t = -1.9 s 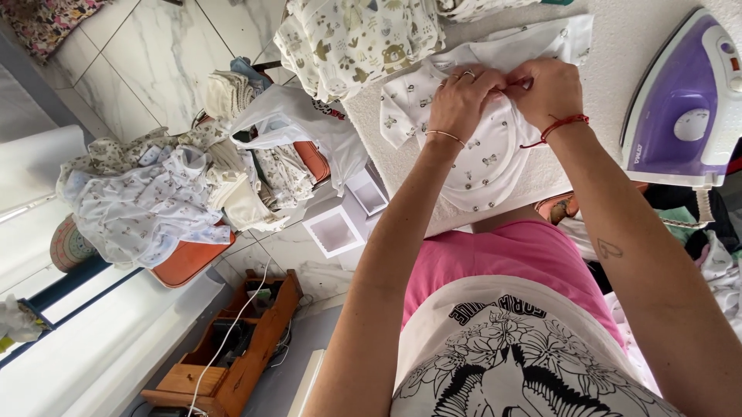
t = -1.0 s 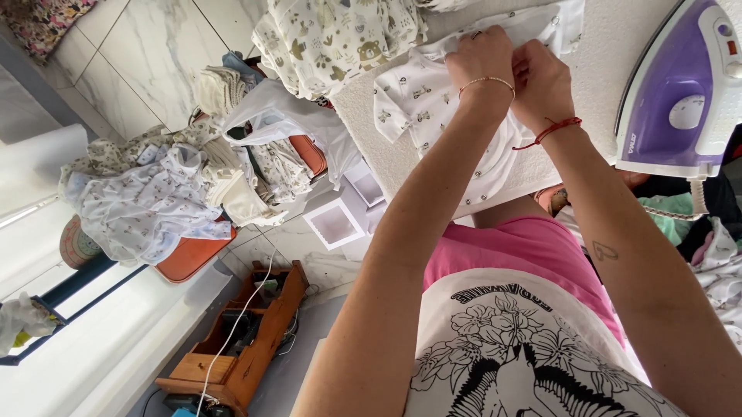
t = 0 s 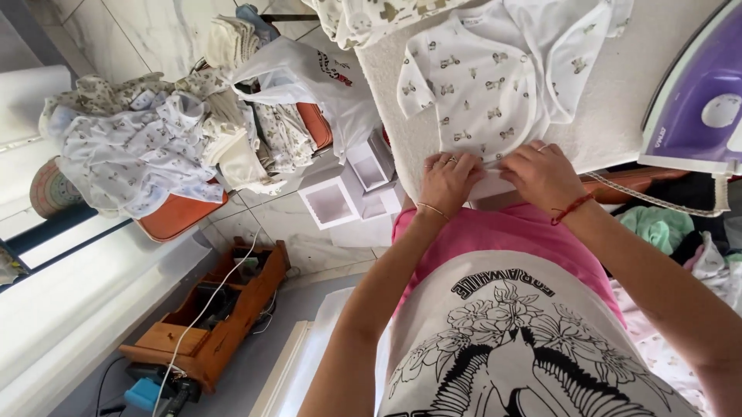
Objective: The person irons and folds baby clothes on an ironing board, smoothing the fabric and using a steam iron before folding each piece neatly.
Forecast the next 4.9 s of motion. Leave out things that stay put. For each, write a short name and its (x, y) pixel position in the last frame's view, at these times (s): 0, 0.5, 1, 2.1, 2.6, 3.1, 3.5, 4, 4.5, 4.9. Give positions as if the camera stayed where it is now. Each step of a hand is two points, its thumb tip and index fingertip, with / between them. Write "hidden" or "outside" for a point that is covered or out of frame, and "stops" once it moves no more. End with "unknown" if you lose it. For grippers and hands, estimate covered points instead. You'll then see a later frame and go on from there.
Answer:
white printed baby bodysuit: (493, 83) (491, 85) (486, 73) (548, 98) (519, 115) (529, 111) (525, 102) (525, 102) (525, 102) (536, 103)
purple and white steam iron: (701, 98) (701, 98) (701, 98) (701, 98) (701, 98) (698, 131) (434, 156) (444, 159) (428, 166) (656, 132)
left hand: (484, 174)/(474, 169) (483, 163)/(469, 161) (474, 155)/(465, 155) (445, 131)/(436, 128) (421, 156)/(410, 153) (467, 165)/(454, 118) (349, 188)/(353, 179) (320, 170)/(326, 166) (316, 148)/(323, 142) (435, 109)/(425, 95)
right hand: (504, 174)/(504, 168) (494, 157)/(504, 149) (508, 151)/(513, 143) (482, 108)/(458, 101) unknown

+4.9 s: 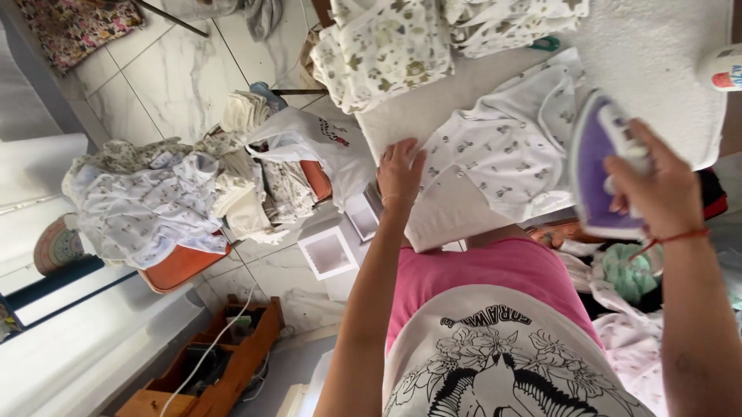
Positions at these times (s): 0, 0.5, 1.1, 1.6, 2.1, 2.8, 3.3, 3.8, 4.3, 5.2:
white printed baby bodysuit: (504, 145) (518, 147) (513, 148) (493, 139) (494, 133) (501, 128) (507, 128) (502, 149) (501, 103) (475, 154)
purple and white steam iron: (609, 168) (667, 132) stops
left hand: (423, 153)/(413, 142) (451, 169)/(451, 173) (463, 181)/(458, 180) (462, 181)/(457, 179) (467, 170)/(465, 166) (465, 169)/(461, 163) (453, 173)/(454, 166) (429, 166)/(409, 161) (368, 183)/(370, 177) (480, 230)/(480, 240)
right hand: (610, 163)/(633, 123) (602, 115)/(611, 112) (545, 214)/(541, 220) (492, 182)/(484, 175) (493, 183)/(493, 171) (470, 164)/(470, 160) (466, 167)/(469, 159) (542, 73)/(546, 71) (646, 38)/outside (563, 182)/(560, 179)

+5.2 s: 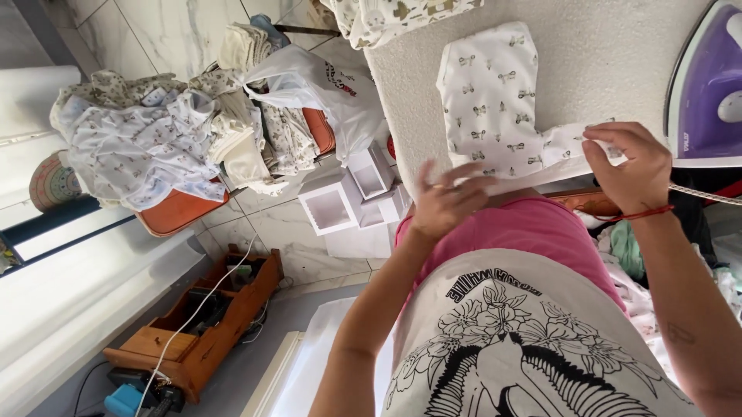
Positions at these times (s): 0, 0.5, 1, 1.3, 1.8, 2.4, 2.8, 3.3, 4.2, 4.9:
white printed baby bodysuit: (493, 104) (489, 101) (488, 92) (490, 114) (490, 137) (493, 133) (483, 132) (486, 129) (490, 153) (472, 130)
left hand: (489, 187)/(488, 199) (493, 192)/(478, 141) (494, 204)/(493, 157) (462, 90)/(444, 78) (421, 132)/(459, 112) (443, 118)/(442, 107) (440, 115)/(459, 99) (428, 108)/(452, 103) (463, 164)/(449, 129) (433, 145)/(412, 148)
right hand: (588, 140)/(586, 137) (524, 172)/(532, 137) (502, 194)/(491, 156) (505, 77)/(522, 49) (547, 117)/(524, 118) (517, 93)/(524, 85) (494, 145)/(488, 106) (530, 121)/(517, 126) (513, 153)/(518, 112) (517, 126)/(530, 110)

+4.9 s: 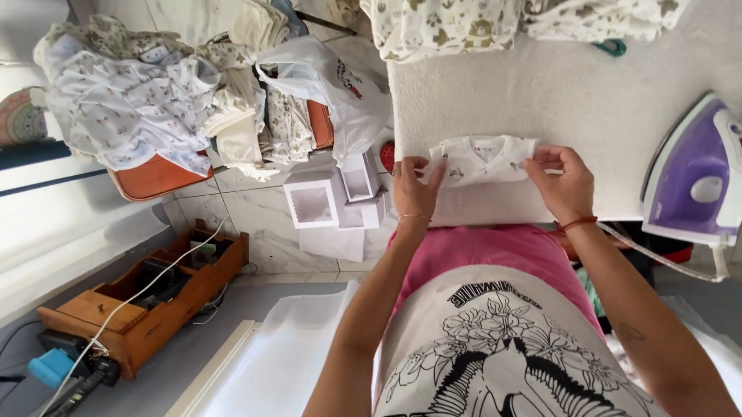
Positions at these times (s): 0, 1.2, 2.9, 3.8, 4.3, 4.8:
white printed baby pants: (110, 110) (110, 110) (110, 110) (151, 190) (141, 163) (303, 348)
left hand: (444, 167)/(424, 166) (450, 160)/(441, 165) (189, 130)/(188, 127) (180, 246)/(178, 249) (163, 230)/(159, 204) (319, 374)/(328, 354)
right hand: (525, 166)/(540, 153) (515, 147)/(521, 153) (331, 133)/(344, 112) (140, 163)/(153, 154) (165, 227)/(163, 178) (353, 336)/(344, 321)

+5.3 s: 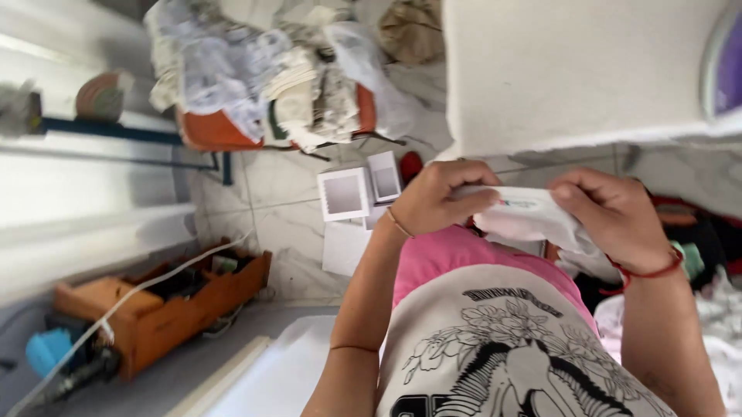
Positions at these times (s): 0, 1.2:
left hand: (495, 195)/(494, 199) (564, 155)/(572, 153)
right hand: (557, 189)/(551, 202) outside/(724, 289)

